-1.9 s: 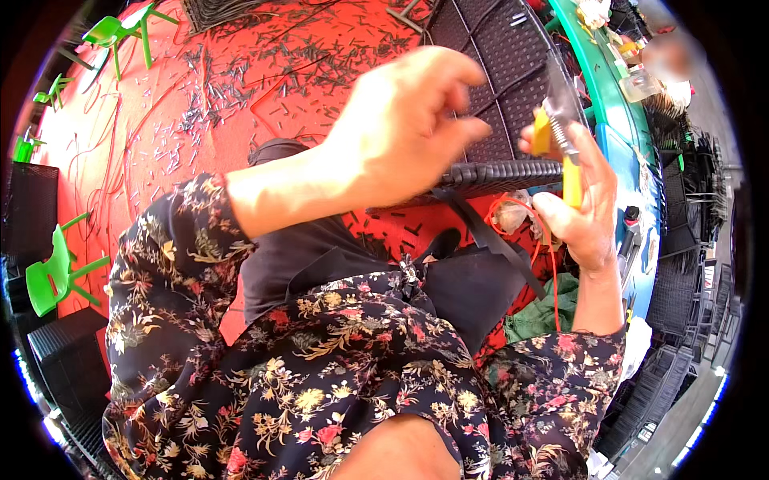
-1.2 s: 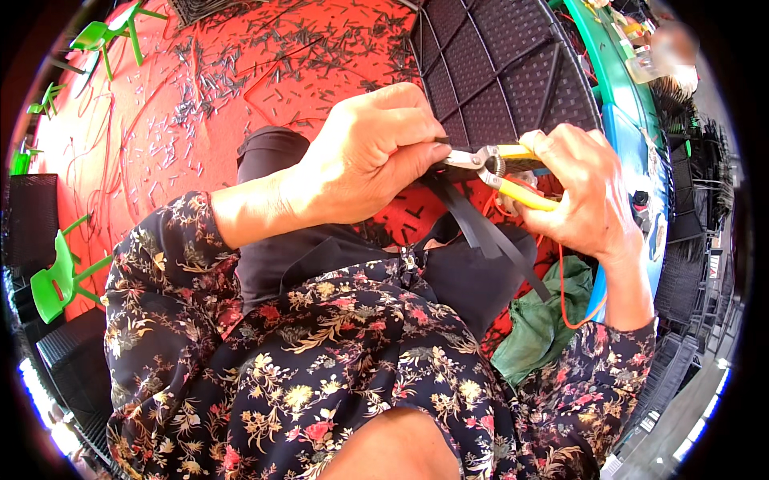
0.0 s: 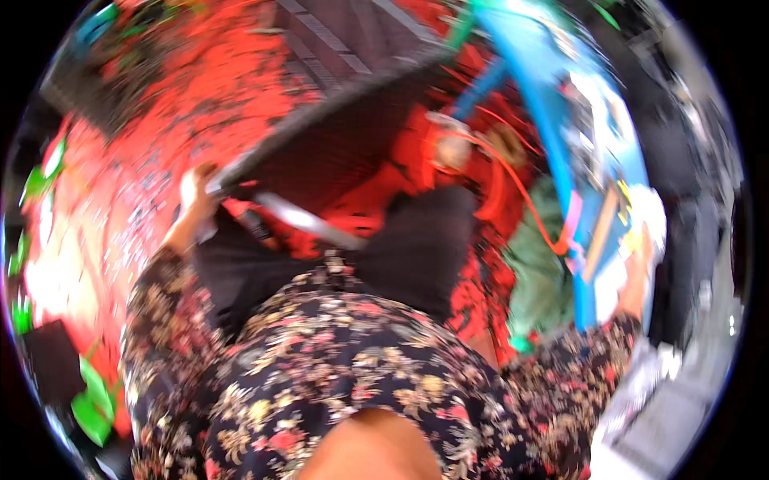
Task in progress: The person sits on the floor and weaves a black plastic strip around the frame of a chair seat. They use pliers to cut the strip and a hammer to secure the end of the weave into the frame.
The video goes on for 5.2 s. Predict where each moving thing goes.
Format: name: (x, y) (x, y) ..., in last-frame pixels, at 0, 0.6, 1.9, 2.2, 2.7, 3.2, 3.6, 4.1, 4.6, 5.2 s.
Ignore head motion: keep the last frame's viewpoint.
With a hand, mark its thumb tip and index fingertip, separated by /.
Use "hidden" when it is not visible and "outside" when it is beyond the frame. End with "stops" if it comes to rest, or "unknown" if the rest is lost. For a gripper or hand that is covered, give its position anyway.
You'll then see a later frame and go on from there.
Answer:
yellow-handled cutting pliers: (627, 230) hidden (586, 203) stops
black woven seat panel: (330, 138) (352, 131) (349, 127) (347, 129) (310, 128) (249, 149) (195, 149) (213, 138) (251, 135) (225, 140)
left hand: (220, 173)/(216, 171) (218, 169)/(210, 175) (310, 140)/(304, 115) (306, 154)/(303, 141) (194, 71)/(224, 52) (83, 196)/(96, 176) (106, 275)/(113, 253) (96, 278)/(100, 257) (115, 239)/(127, 215) (117, 245)/(131, 224)
right hand: (641, 231)/(636, 226) (599, 176)/(606, 168) (378, 99)/(389, 76) (368, 98)/(360, 55) unknown

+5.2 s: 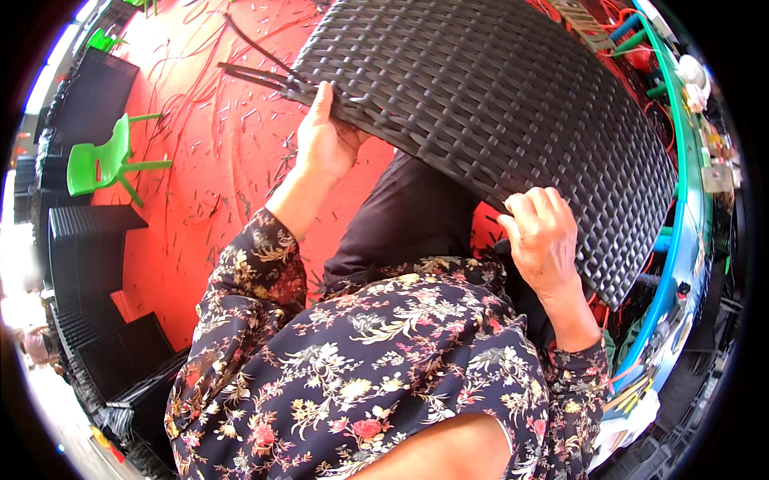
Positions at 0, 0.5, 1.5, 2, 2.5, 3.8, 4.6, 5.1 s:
black woven seat panel: (505, 108) (471, 109) (525, 152) (508, 110) (488, 97) (516, 119) (529, 121) (529, 128)
pointed metal weaving tool: hidden hidden hidden (629, 413) (637, 385) (415, 239) (427, 238) (431, 229)
left hand: (322, 83)/(350, 78) (341, 133)/(346, 146) (339, 134)/(346, 141) (325, 106)/(337, 114) (322, 117)/(328, 114) (348, 96)/(363, 97) (362, 87)/(379, 98) (362, 96)/(380, 106)
right hand: (509, 217)/(517, 213) (483, 221)/(492, 217) (458, 225)/(463, 219) (624, 284)/(637, 282) (629, 380)/(631, 380) (416, 215)/(416, 224) (428, 217)/(426, 221) (431, 212)/(428, 212)

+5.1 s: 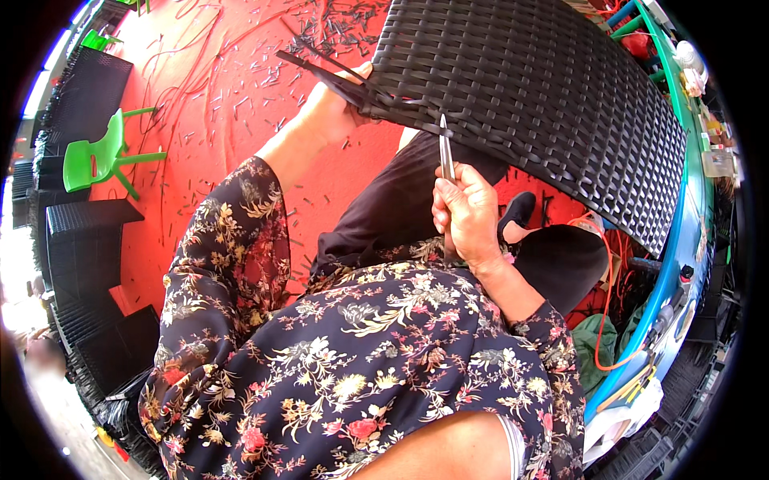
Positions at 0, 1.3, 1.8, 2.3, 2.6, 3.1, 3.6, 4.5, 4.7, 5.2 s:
black woven seat panel: (535, 96) (526, 109) (525, 109) (525, 114) (524, 112) (517, 117) (515, 118) (515, 119) (522, 118) (528, 117)
pointed metal weaving tool: (448, 180) (482, 202) (473, 196) (539, 215) (553, 240) (524, 223) (529, 219) (560, 236) (569, 259) (578, 319)
black plastic weaving strip: (322, 74) (322, 74) (322, 74) (487, 171) (321, 117) (321, 117) (321, 117) (516, 194) (535, 213) (554, 255)
left hand: (365, 63)/(383, 74) (375, 19)/(383, 35) (369, 22)/(379, 32) (369, 20)/(380, 30) (362, 15)/(372, 27) (355, 15)/(367, 27) (354, 16)/(366, 27) (357, 19)/(364, 30) (363, 21)/(370, 33) (371, 20)/(372, 35)
right hand: (439, 178)/(435, 179) (472, 210)/(470, 213) (465, 205)/(466, 205) (530, 227)/(518, 217) (551, 247)/(542, 245) (506, 223)/(504, 226) (510, 219)/(506, 220) (538, 244)/(530, 231) (554, 264)/(544, 246) (589, 322)/(581, 302)

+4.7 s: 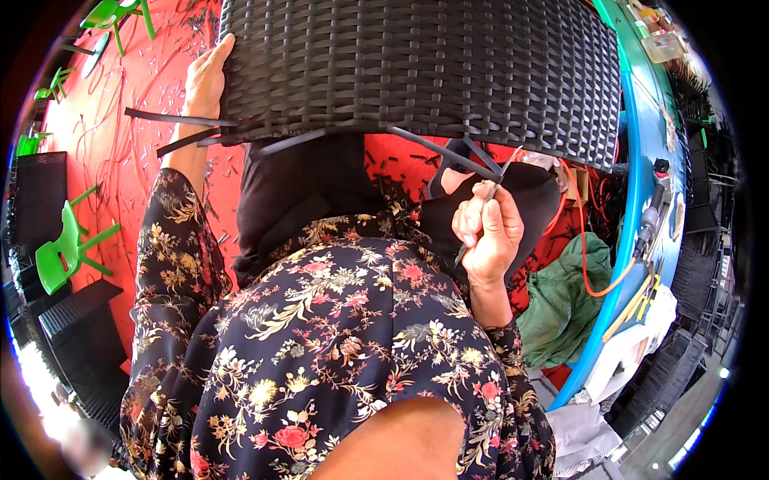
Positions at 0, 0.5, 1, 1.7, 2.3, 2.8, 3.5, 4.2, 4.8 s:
black woven seat panel: (421, 66) (427, 63) (426, 59) (414, 67) (417, 74) (425, 76) (426, 86) (433, 79) (428, 79)
pointed metal weaving tool: (491, 192) (532, 256) (497, 209) (494, 187) (524, 185) (544, 184) (560, 253) (503, 171) (579, 295)
black plastic weaving strip: (457, 156) (468, 193) (472, 185) (315, 147) (503, 147) (529, 169) (556, 197) (536, 199) (555, 256)
left hand: (229, 39)/(243, 46) (239, 34)/(248, 47) (233, 32)/(245, 39) (207, 36)/(222, 42) (207, 36)/(218, 48) (211, 35)/(221, 44) (217, 32)/(224, 40) (217, 31)/(223, 39) (206, 35)/(214, 39)
right hand: (493, 202)/(476, 188) (552, 255)/(536, 235) (500, 209)/(490, 208) (492, 191)/(483, 195) (522, 185)/(512, 175) (543, 190)/(528, 180) (583, 238)/(566, 220) (505, 173)/(488, 187) (586, 309)/(559, 318)

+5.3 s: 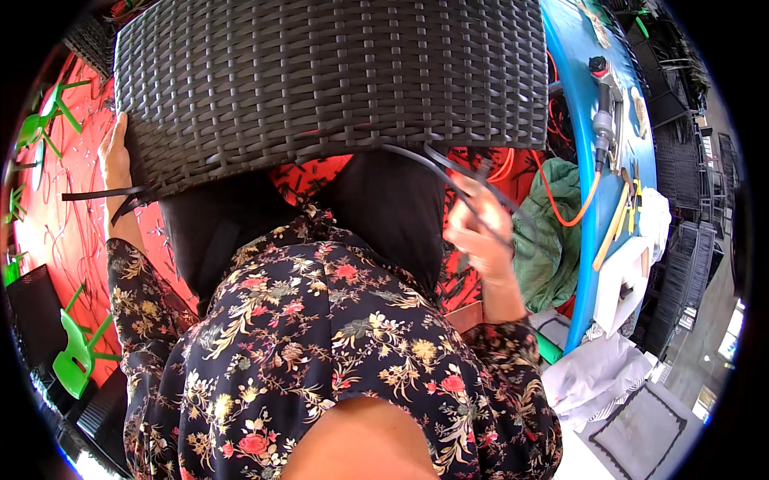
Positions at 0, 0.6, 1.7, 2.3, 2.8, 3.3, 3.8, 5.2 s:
black woven seat panel: (330, 78) (329, 77) (328, 79) (323, 89) (320, 90) (324, 88) stops
pointed metal weaving tool: (477, 192) (428, 168) (455, 179) (441, 188) (438, 180) (485, 188) (428, 205) (426, 153)
black plastic weaving strip: (457, 186) (472, 220) (357, 188) (357, 188) (357, 188) (453, 157) (377, 163) (382, 214)
left hand: (121, 117)/(131, 118) (122, 114)/(134, 113) (112, 124)/(124, 121) (104, 133)/(115, 127) (106, 131)/(117, 127) (109, 126)/(120, 125) (115, 120)/(125, 118) (116, 119)/(126, 119)
right hand: (450, 232)/(454, 179) (399, 166)/(414, 179) (459, 190)/(455, 196) (443, 194)/(444, 203) (441, 188)/(437, 196) (494, 187)/(470, 187) (423, 210)/(434, 206) (433, 160)/(444, 154)

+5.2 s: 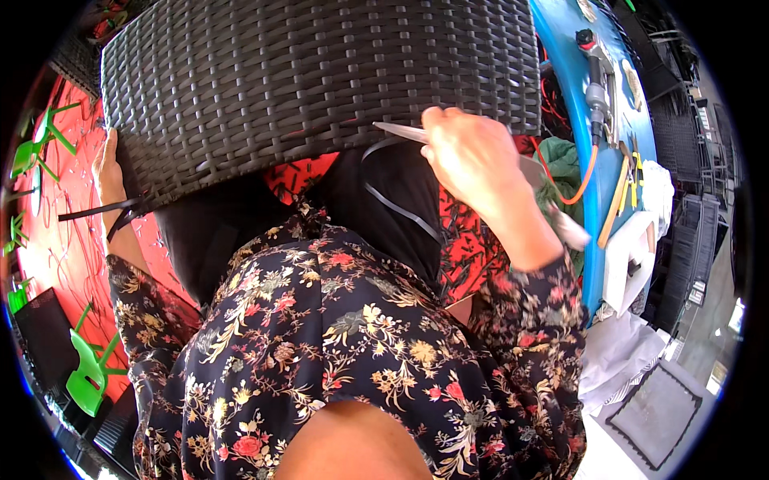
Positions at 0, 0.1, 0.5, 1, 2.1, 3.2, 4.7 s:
pointed metal weaving tool: (423, 136) (419, 146) (441, 139) (438, 151) (492, 185) (488, 231) (556, 151)
black plastic weaving strip: (379, 196) (379, 196) (379, 196) hidden (508, 166) (516, 200) (447, 146)
right hand: (431, 142)/(442, 135) (435, 141)/(442, 141) (462, 133)/(462, 128) (450, 149)/(454, 132) (481, 174)/(480, 172) (498, 183)/(489, 188) (531, 146)/(542, 135)

